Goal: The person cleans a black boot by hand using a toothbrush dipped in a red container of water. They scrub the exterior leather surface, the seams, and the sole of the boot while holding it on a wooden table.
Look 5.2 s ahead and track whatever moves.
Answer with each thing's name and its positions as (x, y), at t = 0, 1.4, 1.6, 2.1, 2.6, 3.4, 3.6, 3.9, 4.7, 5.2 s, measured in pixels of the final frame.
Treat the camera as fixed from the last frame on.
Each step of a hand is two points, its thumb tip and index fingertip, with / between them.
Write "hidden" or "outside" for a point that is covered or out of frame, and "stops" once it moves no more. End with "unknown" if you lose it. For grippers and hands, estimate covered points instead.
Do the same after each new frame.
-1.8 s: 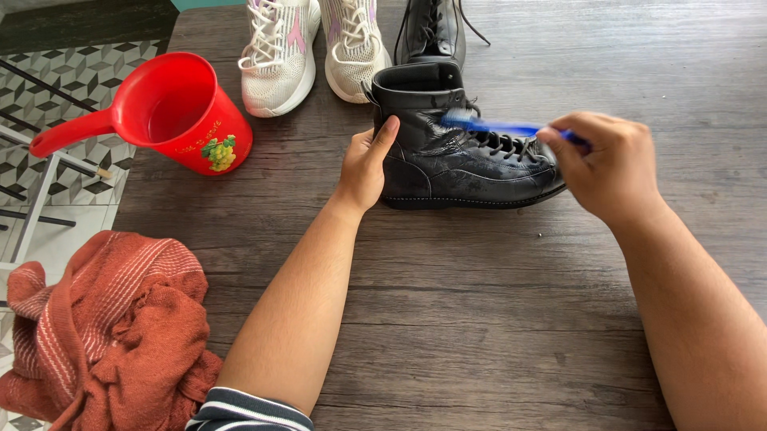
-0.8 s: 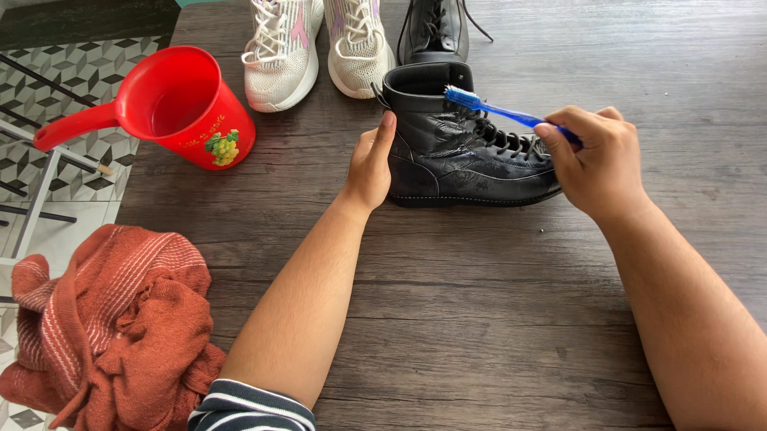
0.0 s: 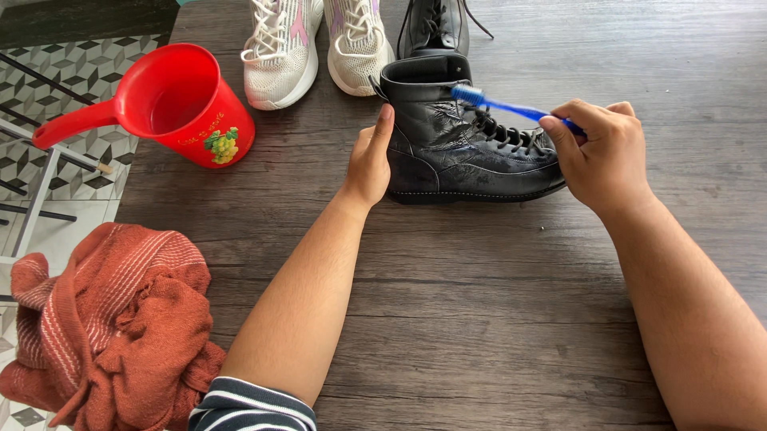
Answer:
black leather boot: (461, 147) (470, 146) (472, 150) (474, 150) (474, 154) (466, 146) (463, 144) (470, 138) (455, 113) (451, 116)
blue toothbrush: (518, 110) (521, 116) (523, 114) (526, 114) (510, 130) (503, 161) (501, 171) (516, 136) (509, 139) (515, 145)
left hand: (387, 107)/(388, 154) (410, 107)/(451, 113) (417, 113)/(434, 149) (415, 113)/(444, 141) (419, 119)/(457, 135) (402, 107)/(450, 126) (398, 105)/(409, 160) (381, 105)/(405, 144) (378, 120)/(417, 134) (374, 114)/(380, 158)
right hand: (543, 117)/(552, 131) (549, 120)/(558, 133) (548, 118)/(558, 128) (550, 119)/(560, 128) (539, 130)/(550, 146) (528, 158)/(536, 165) (524, 166)/(533, 168) (545, 138)/(557, 147) (539, 147)/(557, 176) (548, 139)/(580, 182)

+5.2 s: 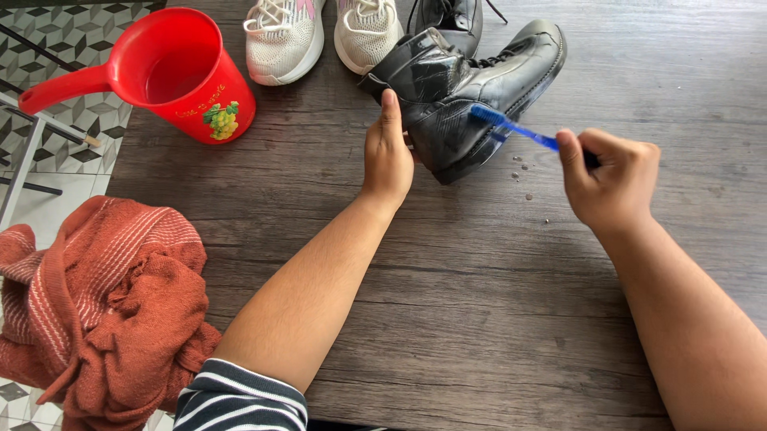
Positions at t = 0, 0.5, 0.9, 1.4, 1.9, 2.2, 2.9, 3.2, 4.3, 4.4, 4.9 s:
black leather boot: (467, 101) (466, 98) (495, 109) (541, 128) (524, 123) (513, 117) (523, 104) (534, 111) (540, 117) (542, 115) (531, 121)
blue toothbrush: (529, 134) (521, 135) (635, 61) (608, 66) (640, 76) (565, 171) (587, 155) (563, 180) (576, 178) (601, 156) (584, 185)
left hand: (388, 94)/(390, 141) (384, 95)/(426, 109) (434, 106)/(400, 55) (534, 213)/(496, 165) (500, 159)/(472, 142) (478, 122)/(455, 121) (479, 107)/(461, 105) (493, 118)/(478, 104) (507, 126)/(487, 115) (508, 128)/(488, 121) (495, 138)/(478, 117)
right hand: (564, 130)/(593, 176) (554, 134)/(582, 179) (645, 93)/(618, 146) (612, 105)/(595, 158) (679, 104)/(639, 160) (611, 172)/(628, 206) (628, 173)/(644, 208) (603, 186)/(636, 222) (621, 184)/(651, 220) (650, 168)/(680, 210) (630, 181)/(658, 222)

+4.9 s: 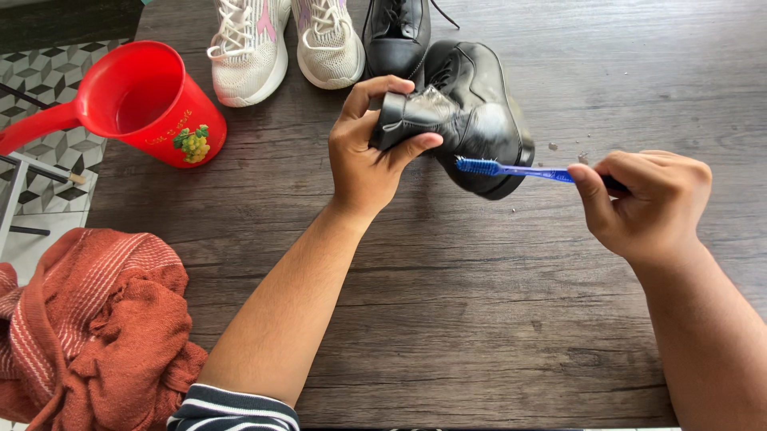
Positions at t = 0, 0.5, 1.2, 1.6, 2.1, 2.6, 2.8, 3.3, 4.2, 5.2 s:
black leather boot: (467, 117) (464, 130) (452, 100) (446, 104) (452, 121) (443, 132) (443, 130) (452, 141) (459, 144) (493, 114)
blue toothbrush: (533, 172) (517, 186) (527, 168) (542, 156) (530, 158) (504, 197) (516, 159) (492, 208) (475, 184) (520, 142)
left hand: (436, 136)/(421, 119) (425, 158)/(393, 152) (394, 115)/(389, 118) (387, 112)/(385, 109) (394, 139)/(388, 129) (384, 154)/(386, 132) (386, 161)/(384, 140) (404, 189)/(368, 165) (404, 132)/(430, 133) (488, 195)/(446, 109)
right hand: (572, 164)/(605, 200) (547, 175)/(581, 209) (563, 165)/(588, 190) (582, 159)/(602, 182) (570, 159)/(595, 187) (532, 189)/(574, 214) (550, 157)/(571, 186) (518, 197)/(551, 207) (506, 182)/(526, 179) (557, 146)/(577, 179)

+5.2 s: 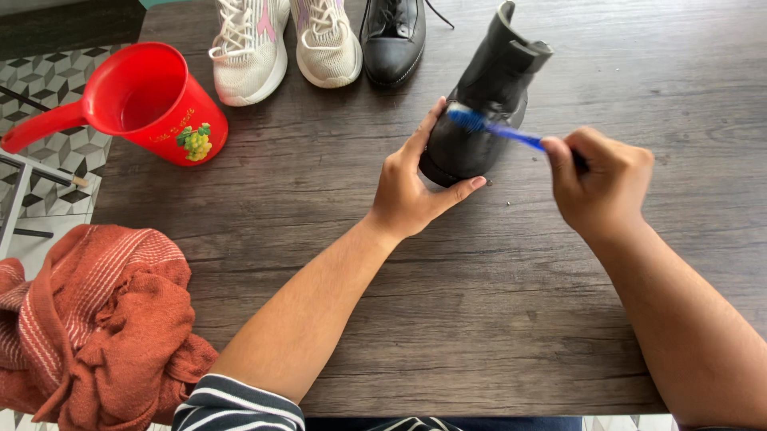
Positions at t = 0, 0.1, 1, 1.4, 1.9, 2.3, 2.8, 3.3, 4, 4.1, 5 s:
black leather boot: (485, 105) (490, 102) (471, 82) (440, 69) (436, 84) (439, 73) (471, 98) (469, 97) (481, 98) (469, 86) (444, 78)
blue toothbrush: (513, 134) (526, 117) (493, 161) (510, 114) (504, 95) (496, 59) (530, 48) (524, 50) (500, 72) (525, 50) (542, 48)
left hand: (481, 184)/(440, 101) (485, 177)/(443, 103) (465, 159)/(410, 97) (446, 150)/(391, 86) (434, 158)/(398, 81) (427, 144)/(391, 73) (419, 154)/(414, 89) (422, 155)/(417, 91) (450, 173)/(425, 97) (456, 166)/(417, 92) (438, 156)/(391, 88)
right hand: (549, 137)/(569, 169) (563, 122)/(592, 170) (529, 163)/(558, 191) (542, 123)/(558, 157) (535, 103)/(559, 128) (527, 73)/(536, 97) (565, 57)/(579, 94) (557, 58)/(569, 98) (547, 75)/(568, 120) (570, 63)/(596, 113) (583, 68)/(594, 113)

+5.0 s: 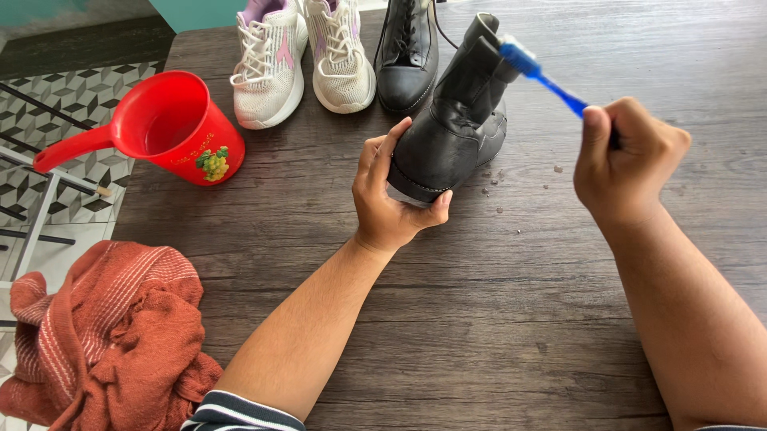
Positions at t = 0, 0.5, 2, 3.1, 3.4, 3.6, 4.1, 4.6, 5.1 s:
black leather boot: (455, 117) (452, 114) (428, 102) (452, 122) (438, 111) (424, 101) (483, 128) (478, 136) (475, 146)
blue toothbrush: (554, 87) (502, 133) (489, 131) (549, 84) (573, 67) (553, 81) (579, 87) (584, 94) (601, 97)
left hand: (449, 191)/(403, 126) (446, 187)/(397, 121) (426, 161)/(374, 108) (389, 143)/(392, 120) (383, 148)/(375, 119) (407, 154)/(364, 114) (498, 220)/(438, 149) (453, 178)/(433, 139) (371, 150)/(452, 143)
right hand: (594, 108)/(607, 151) (535, 134)/(554, 167) (520, 142)/(525, 159) (580, 109)/(583, 139) (603, 99)/(604, 143) (543, 123)/(550, 146) (527, 127)/(536, 151) (514, 143)/(537, 159) (517, 147)/(553, 153)

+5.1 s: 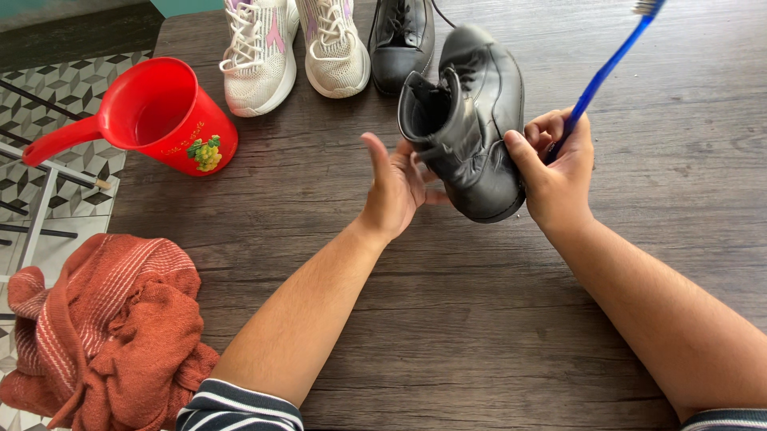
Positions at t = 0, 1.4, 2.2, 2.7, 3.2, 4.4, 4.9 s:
black leather boot: (470, 129) (412, 182) (397, 212) (403, 110) (394, 115) (390, 166) (381, 124)
blue toothbrush: (602, 74) (168, 116) (173, 105) (181, 106) (177, 103) (203, 101) (475, 197)
left hand: (361, 136)/(446, 127) (362, 151)/(398, 133) (354, 142)/(377, 152) (310, 188)/(325, 196) (281, 204)/(290, 212) (333, 114)/(378, 109) (339, 105)/(384, 101)
right hand: (513, 129)/(551, 135) (179, 110)/(203, 90) (168, 87)/(198, 83) (192, 96)/(221, 102) (189, 93)/(223, 113) (251, 111)/(260, 158) (517, 215)/(511, 204)

